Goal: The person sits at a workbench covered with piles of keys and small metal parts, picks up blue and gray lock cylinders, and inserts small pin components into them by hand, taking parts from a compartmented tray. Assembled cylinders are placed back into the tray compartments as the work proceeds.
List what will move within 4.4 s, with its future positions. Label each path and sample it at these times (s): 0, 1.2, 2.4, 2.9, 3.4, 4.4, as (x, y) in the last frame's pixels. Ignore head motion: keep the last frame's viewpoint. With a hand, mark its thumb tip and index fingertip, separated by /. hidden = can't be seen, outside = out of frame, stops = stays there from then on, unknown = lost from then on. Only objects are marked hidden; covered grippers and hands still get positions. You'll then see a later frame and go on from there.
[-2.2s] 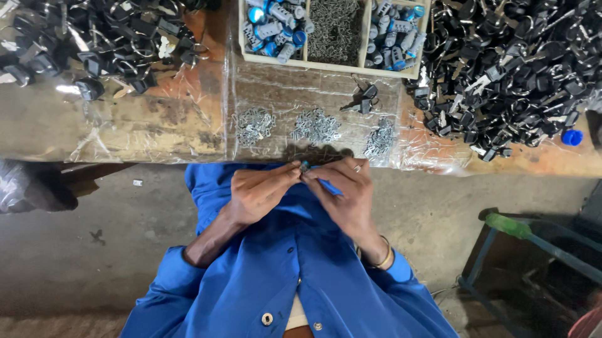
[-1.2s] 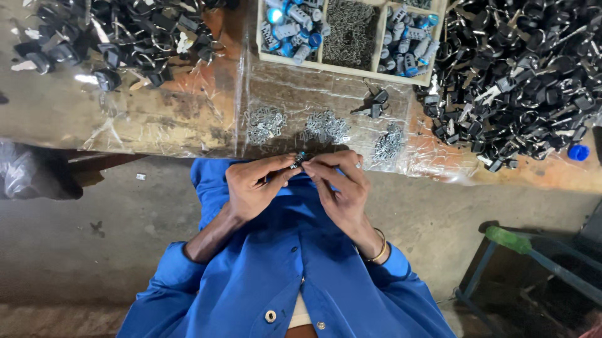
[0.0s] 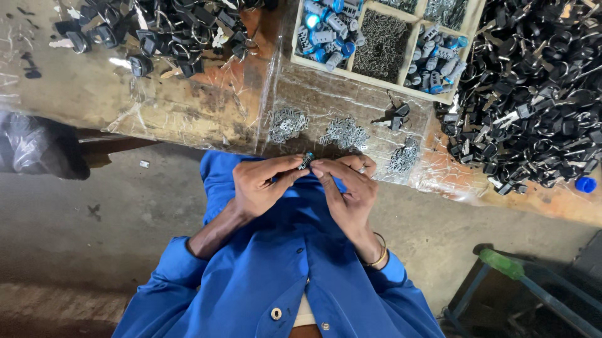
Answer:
blue and gray lock cylinder: (306, 161) (310, 163) (317, 183) (310, 171) (314, 168) hidden
bunch of black-headed keys: (396, 115) (396, 115) (396, 115) (413, 121) (378, 174) hidden
left hand: (300, 172)/(297, 157) (295, 176)/(301, 168) (314, 191)/(318, 177) (308, 177)/(307, 161) (313, 172)/(312, 157) (323, 188)/(321, 166)
right hand: (317, 171)/(320, 164) (310, 177)/(329, 162) (341, 169)/(341, 159) (401, 129)/(422, 117) (368, 168)/(375, 157) (464, 127)/(482, 110)

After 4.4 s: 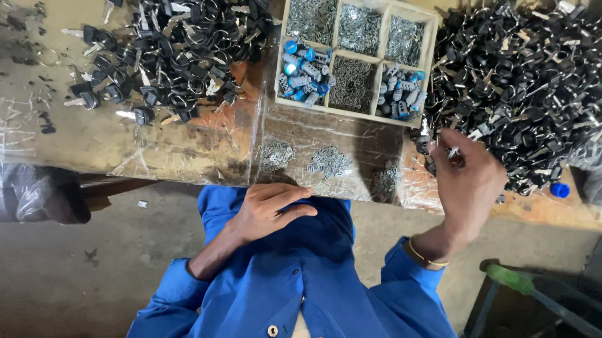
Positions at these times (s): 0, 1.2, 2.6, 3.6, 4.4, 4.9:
bunch of black-headed keys: (452, 153) (390, 142) (385, 147) (385, 147) hidden hidden
blue and gray lock cylinder: hidden hidden (369, 84) (344, 66) (341, 74) (343, 76)
left hand: (312, 212)/(308, 192) (405, 98)/(400, 82) (371, 91)/(382, 74) (338, 79)/(339, 60) (339, 82)/(339, 69) (339, 82)/(339, 69)
right hand: (432, 148)/(445, 132) (395, 149)/(404, 139) (385, 115)/(385, 103) (362, 69)/(369, 63) (353, 77)/(356, 60) (352, 74)/(348, 66)

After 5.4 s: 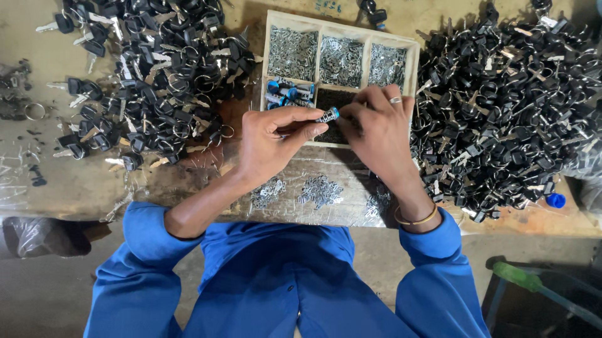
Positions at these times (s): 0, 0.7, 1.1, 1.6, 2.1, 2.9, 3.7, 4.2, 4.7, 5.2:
right hand: (339, 120)/(342, 115) (332, 125)/(328, 114) (332, 127)/(330, 116) (334, 123)/(334, 114) (333, 125)/(337, 117) (335, 124)/(334, 116) (344, 110)/(354, 110) (336, 122)/(336, 116) stops

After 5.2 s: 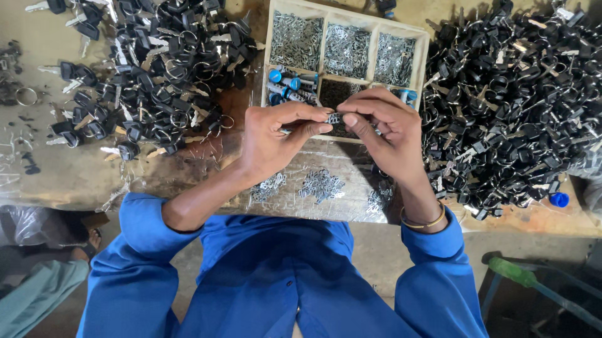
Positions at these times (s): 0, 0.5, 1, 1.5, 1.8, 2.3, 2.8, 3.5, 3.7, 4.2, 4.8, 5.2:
left hand: (323, 124)/(324, 114) (324, 125)/(324, 117) (324, 127)/(324, 118) (320, 127)/(322, 118) (323, 129)/(323, 123) (323, 130)/(324, 122) (320, 129)/(321, 121) (320, 131)/(321, 123) (322, 131)/(323, 124) (321, 132)/(326, 126) stops
right hand: (346, 119)/(342, 108) (346, 119)/(347, 110) (345, 117)/(346, 110) (341, 118)/(341, 111) (340, 122)/(344, 115) (342, 122)/(345, 115) (340, 121)/(344, 112) (340, 125)/(337, 116) (339, 127)/(337, 116) (343, 131)/(340, 122) (347, 126)/(346, 119) (349, 126)/(348, 118)

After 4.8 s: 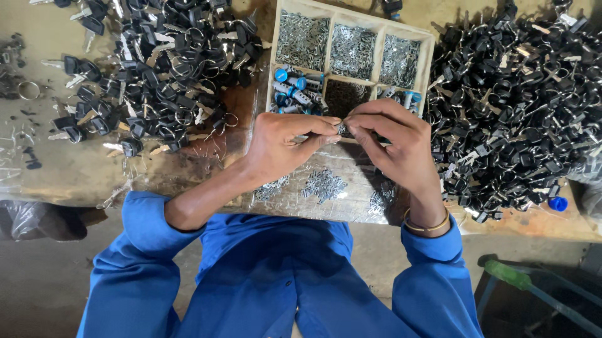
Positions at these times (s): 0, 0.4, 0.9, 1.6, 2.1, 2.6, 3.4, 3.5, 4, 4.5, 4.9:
bunch of black-headed keys: hidden (382, 173) (382, 173) (382, 173) (382, 173) (382, 173) (377, 185) (375, 187) (372, 183) stops
blue and gray lock cylinder: hidden hidden hidden hidden (390, 141) (414, 139) hidden hidden hidden hidden hidden
blue and gray lock cylinder: (341, 127) (343, 127) (343, 127) (345, 128) (343, 127) (365, 122) hidden hidden hidden hidden hidden
blue and gray lock cylinder: hidden hidden hidden hidden hidden (302, 138) (298, 221) (293, 228) (287, 227) (295, 223) (298, 223)
left hand: (329, 136)/(333, 128) (330, 135)/(333, 128) (331, 137)/(334, 128) (330, 136)/(333, 129) (331, 136)/(331, 125) (336, 137)/(343, 106) (293, 229)/(295, 212) (288, 237)/(289, 221) (284, 234)/(282, 221) (292, 232)/(290, 218) (292, 232)/(291, 219)
right hand: (353, 127)/(352, 121) (355, 127)/(354, 119) (355, 130)/(354, 122) (358, 122)/(354, 116) (353, 136)/(350, 116) (373, 131)/(375, 112) (369, 193)/(371, 179) (363, 197)/(369, 185) (324, 234)/(337, 215) (324, 236)/(328, 231) (308, 232)/(316, 223)

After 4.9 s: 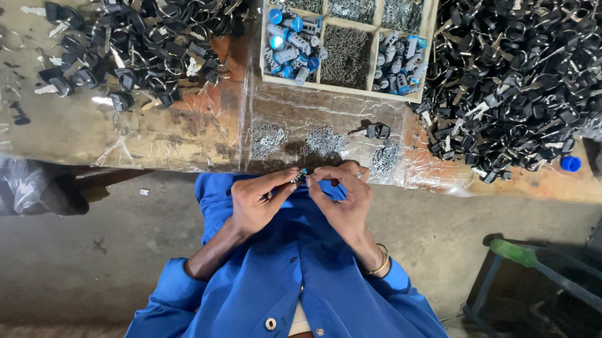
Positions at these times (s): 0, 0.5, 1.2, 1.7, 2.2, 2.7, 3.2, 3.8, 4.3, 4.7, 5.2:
blue and gray lock cylinder: (299, 176) (311, 182) (295, 175) (297, 175) (279, 169) (284, 169) (285, 170) (267, 167) (273, 167) (286, 169) (302, 184)
left hand: (293, 185)/(292, 172) (303, 196)/(302, 188) (292, 184)/(288, 173) (290, 184)/(288, 172) (276, 181)/(271, 169) (281, 180)/(274, 169) (278, 180)/(275, 168) (264, 178)/(257, 166) (270, 178)/(264, 165) (282, 179)/(277, 166) (298, 194)/(296, 184)
right hand: (309, 181)/(318, 171) (316, 195)/(319, 185) (317, 186)/(317, 180) (303, 186)/(310, 179) (302, 183)/(300, 173) (319, 162)/(319, 154) (293, 177)/(302, 166) (281, 174)/(291, 150) (294, 187)/(295, 181) (299, 180)/(299, 174) (324, 198)/(319, 188)

